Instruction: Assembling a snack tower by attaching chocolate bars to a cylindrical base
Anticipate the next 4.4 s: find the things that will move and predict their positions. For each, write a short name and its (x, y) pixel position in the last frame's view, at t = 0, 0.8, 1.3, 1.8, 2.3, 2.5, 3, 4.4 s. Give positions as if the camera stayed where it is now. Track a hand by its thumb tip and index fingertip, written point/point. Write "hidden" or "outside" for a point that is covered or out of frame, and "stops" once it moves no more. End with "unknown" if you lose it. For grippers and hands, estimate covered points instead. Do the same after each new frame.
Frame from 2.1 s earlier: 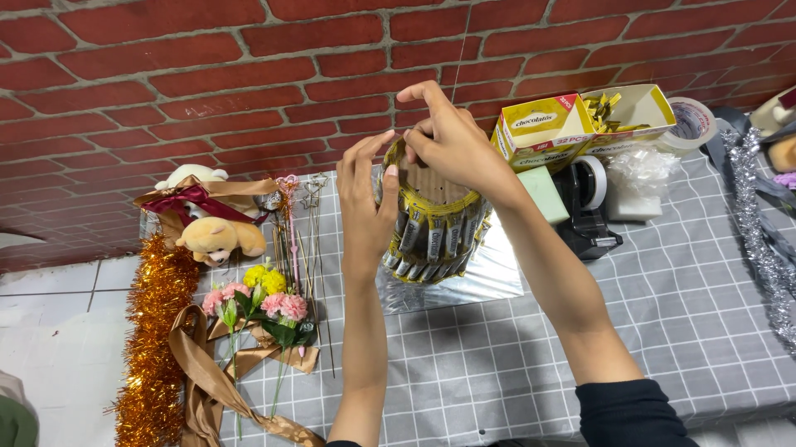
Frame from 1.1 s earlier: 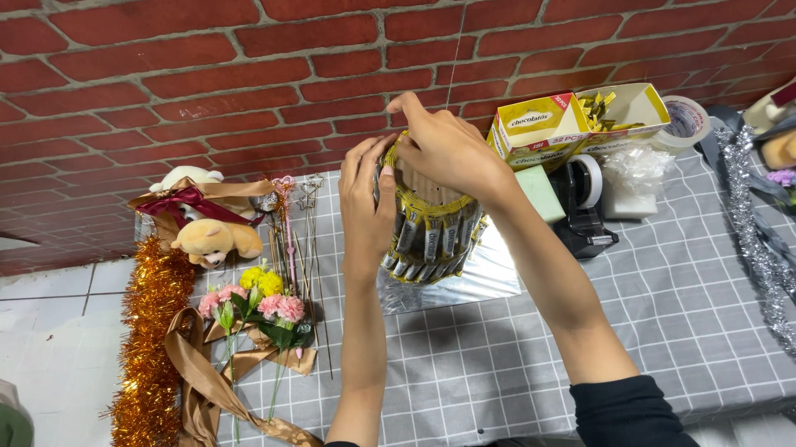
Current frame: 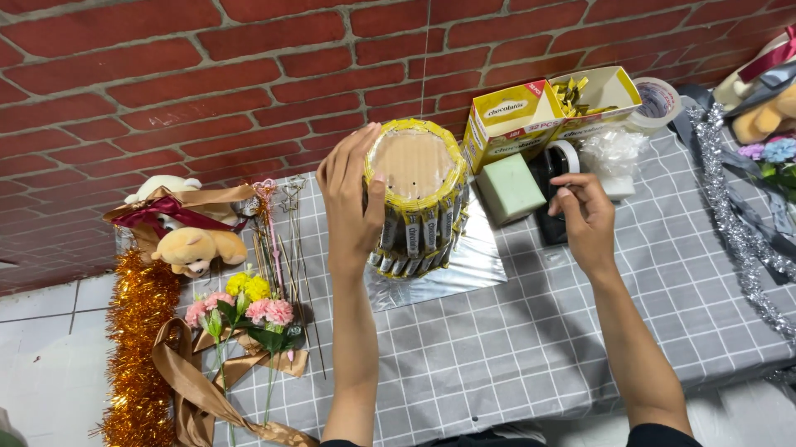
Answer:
strip of clear tape: hidden (582, 219) (585, 226) (589, 227) (503, 166) (419, 138) (373, 136) (370, 133)
left hand: (377, 176)/(380, 131) (385, 176)/(386, 125) (384, 175)/(385, 126) (385, 174)/(384, 124) (379, 178)/(372, 123) (379, 178)/(371, 123) (379, 179)/(363, 132) (377, 177)/(389, 142)
right hand: (562, 188)/(554, 181) (593, 212)/(582, 220) (587, 227)/(579, 238) (602, 226)/(593, 236) (558, 171)/(503, 161) (491, 101)/(422, 135) (442, 59)/(372, 113) (401, 86)/(376, 131)

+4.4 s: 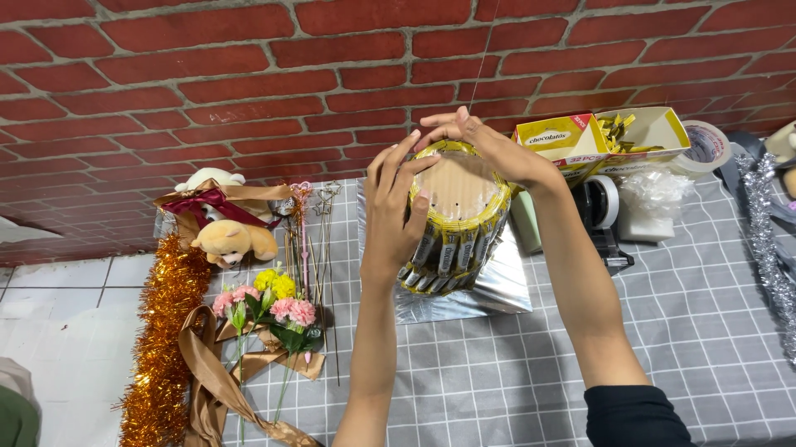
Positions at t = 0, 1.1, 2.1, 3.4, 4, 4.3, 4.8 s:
strip of clear tape: hidden (616, 245) (616, 269) (446, 143) stops
left hand: (425, 192)/(439, 160) (430, 195)/(436, 148) (436, 192)/(444, 154) (429, 195)/(434, 154) (425, 192)/(443, 155) (407, 187)/(440, 156) (403, 185)/(441, 156)
right hand: (459, 108)/(426, 147) (632, 247)/(621, 240) (620, 270)/(611, 278) (522, 122)/(457, 117) (514, 114)/(439, 139) (506, 116)/(451, 111) (492, 123)/(440, 137)

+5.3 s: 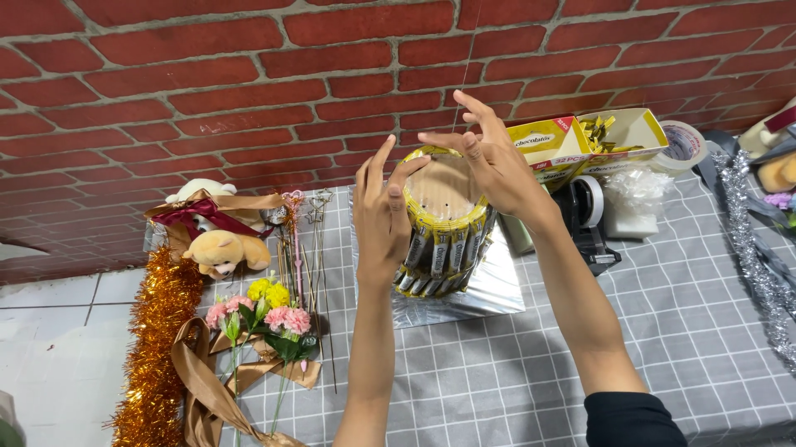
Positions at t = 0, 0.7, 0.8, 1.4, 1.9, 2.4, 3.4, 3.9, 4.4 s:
strip of clear tape: hidden hidden hidden hidden (604, 248) (605, 267) (566, 245) (503, 160) (454, 147)
left hand: (393, 187)/(427, 159) (396, 184)/(428, 158) (400, 183)/(419, 148) (403, 187)/(411, 152) (420, 193)/(436, 177) (422, 194)/(437, 177) (410, 198)/(424, 159) stops
right hand: (463, 133)/(422, 137) (510, 130)/(468, 112) (522, 147)/(482, 124) (631, 233)/(625, 216) (615, 243)/(604, 248) (610, 268)/(603, 276) (588, 232)/(580, 227) (530, 147)/(524, 140) (456, 146)/(455, 142)

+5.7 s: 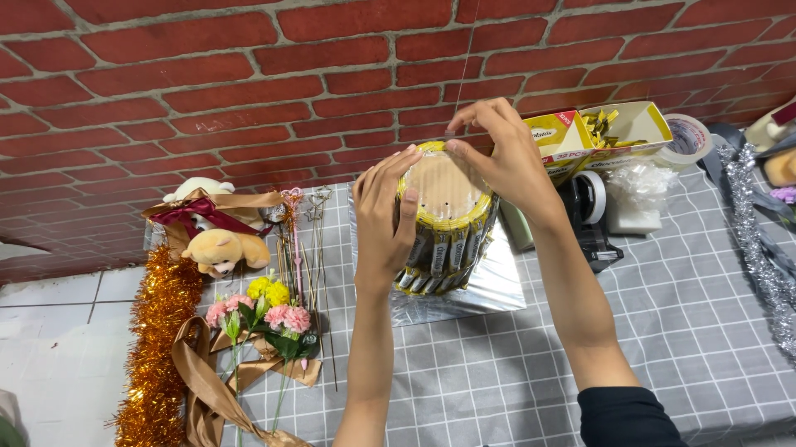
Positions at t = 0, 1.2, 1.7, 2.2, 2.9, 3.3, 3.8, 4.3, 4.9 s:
strip of clear tape: hidden hidden (601, 245) (607, 262) (585, 242) (478, 142) (458, 146) stops
left hand: (412, 190)/(421, 156) (423, 192)/(424, 158) (428, 194)/(429, 160) (429, 196)/(430, 161) (440, 198)/(435, 159) (449, 207)/(428, 156) stops
right hand: (450, 145)/(449, 123) (606, 228)/(607, 210) (614, 238)/(601, 242) (611, 265)/(604, 272) (619, 245)/(587, 220) (560, 144)/(481, 136) (532, 140)/(491, 105) (497, 169)/(464, 133) (494, 161)/(459, 139)

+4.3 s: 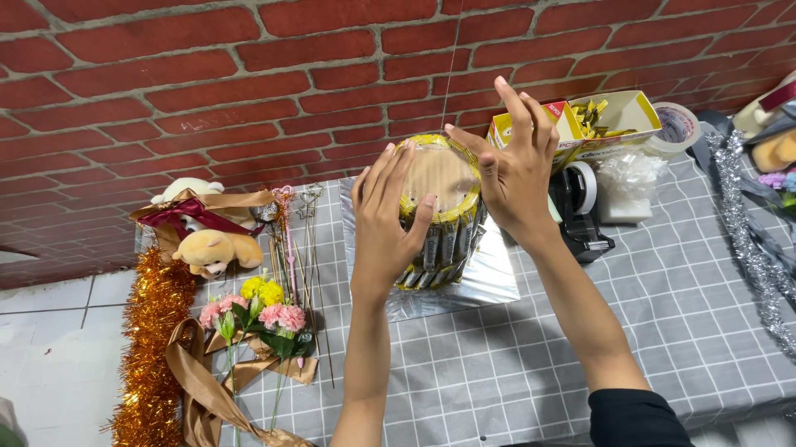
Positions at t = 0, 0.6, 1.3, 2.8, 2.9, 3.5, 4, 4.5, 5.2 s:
left hand: (430, 196)/(414, 151) (431, 197)/(414, 151) (392, 188)/(394, 156) (409, 247)/(386, 199) (409, 247)/(386, 201) (400, 241)/(388, 199) (403, 220)/(380, 180) (393, 223)/(380, 187) (401, 238)/(390, 205)
right hand: (480, 161)/(448, 125) (477, 153)/(443, 131) (519, 158)/(471, 131) (475, 238)/(467, 181) (477, 236)/(466, 182) (476, 239)/(444, 200) (476, 239)/(443, 201) (512, 231)/(483, 187) (606, 216)/(598, 197)

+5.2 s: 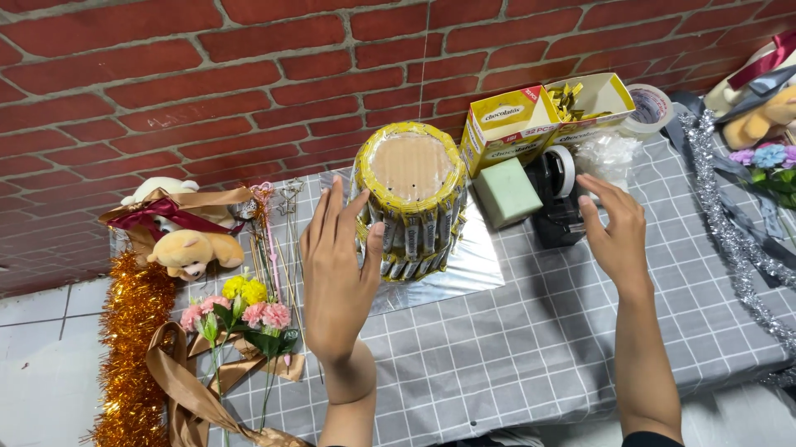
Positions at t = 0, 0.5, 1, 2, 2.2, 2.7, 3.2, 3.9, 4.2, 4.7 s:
strip of clear tape: hidden (576, 215) (581, 233) (520, 205) (427, 182) (372, 171) (368, 166) (371, 166) (368, 173) (368, 182)
left hand: (379, 226)/(367, 193) (384, 226)/(376, 194) (383, 226)/(378, 194) (381, 225)/(374, 190) (378, 200)/(377, 173) (363, 178)/(368, 176) (359, 171)/(367, 157) (361, 169)/(367, 162) (356, 176)/(359, 184) (355, 188)/(365, 198)
right hand: (584, 197)/(576, 179) (578, 217)/(577, 220) (584, 239)/(582, 245) (523, 188)/(518, 166) (427, 178)/(420, 119) (379, 170)/(357, 120) (374, 168)/(361, 129) (380, 161)/(378, 163) (373, 162)/(381, 171) (374, 174)/(391, 177)

